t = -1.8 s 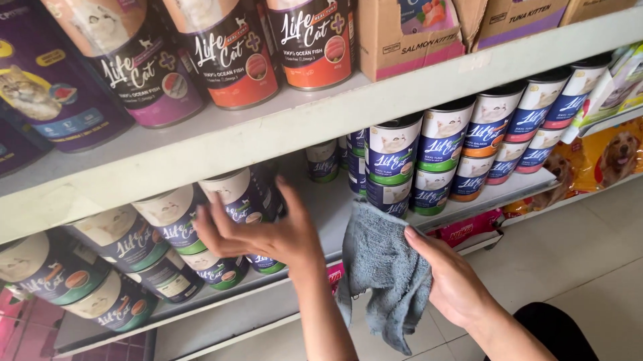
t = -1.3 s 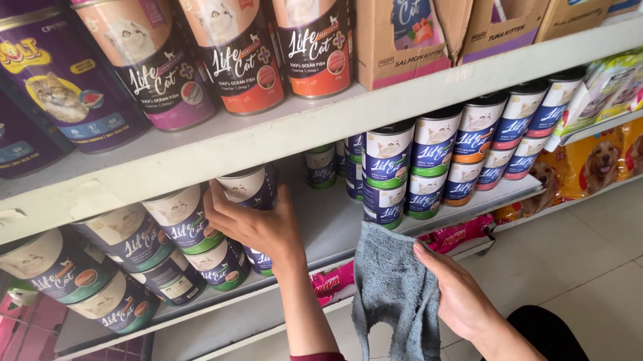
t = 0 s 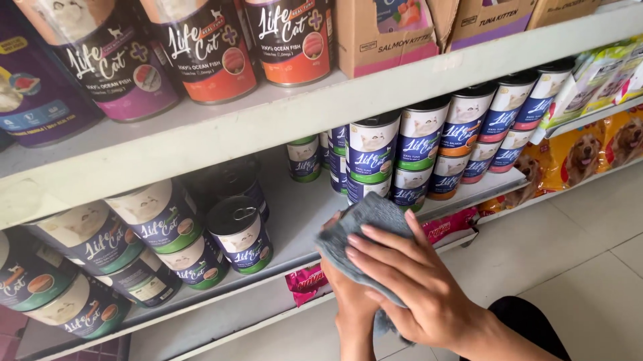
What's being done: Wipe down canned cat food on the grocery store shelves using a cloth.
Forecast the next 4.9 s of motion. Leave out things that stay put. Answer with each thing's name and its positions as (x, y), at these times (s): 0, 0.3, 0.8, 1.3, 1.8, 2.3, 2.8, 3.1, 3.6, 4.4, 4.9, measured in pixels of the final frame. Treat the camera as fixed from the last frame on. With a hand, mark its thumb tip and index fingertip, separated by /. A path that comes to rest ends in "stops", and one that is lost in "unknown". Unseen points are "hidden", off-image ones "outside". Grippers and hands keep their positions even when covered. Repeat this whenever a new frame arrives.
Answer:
blue-grey cloth: (364, 233) (377, 242) (365, 228) (417, 324) (412, 318) (391, 303) (401, 252) (409, 254) (351, 226) (428, 323) (414, 309)
blue, white and green Life Cat can: (352, 259) (371, 257) (370, 258) (372, 264) (366, 262) (335, 255) (350, 247) (369, 231) (337, 254) (362, 280) (384, 249)
left hand: (394, 248)/(348, 221) (402, 246)/(354, 222) (407, 256)/(355, 229) (419, 292)/(350, 226) (384, 282)/(347, 224) (364, 271)/(327, 245) (370, 250)/(307, 241) (372, 254)/(324, 214) (304, 254)/(330, 224) (298, 274)/(333, 228) (344, 220)/(346, 207)
right hand: (370, 284)/(359, 247) (379, 248)/(370, 214) (357, 271)/(362, 231) (416, 229)/(370, 208) (405, 226)/(365, 200) (397, 242)/(371, 244) (401, 242)/(382, 238) (438, 215)/(411, 215) (353, 264)/(338, 232) (371, 243)/(344, 198) (410, 204)/(391, 178)

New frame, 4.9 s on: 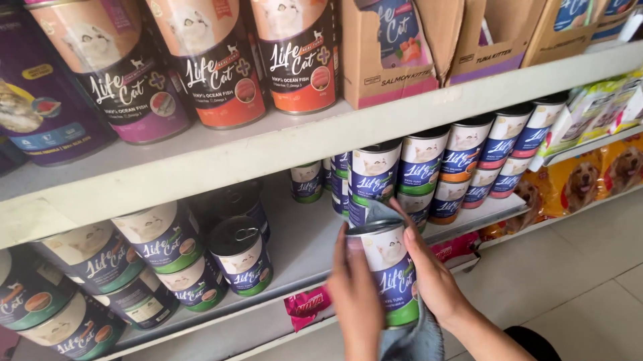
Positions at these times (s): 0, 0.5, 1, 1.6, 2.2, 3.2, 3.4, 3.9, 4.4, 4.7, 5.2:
blue-grey cloth: (417, 336) (383, 244) (362, 239) (392, 286) (370, 266) (383, 303) (382, 297) (383, 303) (349, 321) (316, 327) (350, 315)
blue, white and green Life Cat can: (385, 273) (378, 282) (357, 284) (379, 281) (346, 278) (315, 189) (318, 196) (316, 196) stops
blue, white and green Life Cat can: (241, 257) (241, 257) (241, 257) (241, 257) (241, 257) (241, 257) (241, 257) (241, 257) (241, 257) (247, 260) (277, 262)
left hand: (347, 243)/(348, 230) (362, 248)/(358, 225) (327, 263)/(344, 228) (351, 244)/(355, 241) (318, 266)/(337, 246) (328, 194)/(301, 163) (329, 203)/(305, 166) (325, 202)/(299, 184) (224, 273)/(220, 267) (211, 283)/(201, 276) (295, 274)/(255, 242)
right hand: (411, 228)/(392, 202) (386, 265)/(378, 212) (364, 299)/(360, 235) (380, 253)/(369, 206) (370, 291)/(374, 238) (388, 264)/(374, 262) (392, 267)/(387, 260) (392, 272)/(384, 265) (277, 256)/(275, 208) (245, 277)/(257, 238) (313, 256)/(320, 239)

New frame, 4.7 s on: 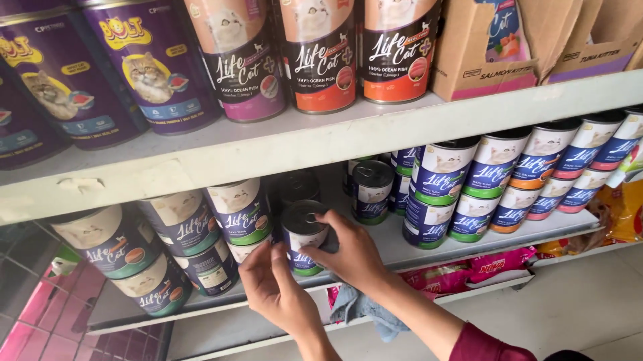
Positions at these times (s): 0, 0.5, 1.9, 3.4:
blue-grey cloth: (367, 309) (403, 303) (425, 282) (391, 254)
blue, white and green Life Cat can: (305, 238) (332, 244) (416, 266) (393, 252)
left hand: (276, 252)/(267, 245) (348, 257)/(315, 221) (444, 275)/(404, 240) (429, 265)/(380, 230)
right hand: (303, 252)/(316, 218) (370, 241)/(377, 227) (408, 309)/(411, 278) (382, 283)/(385, 242)

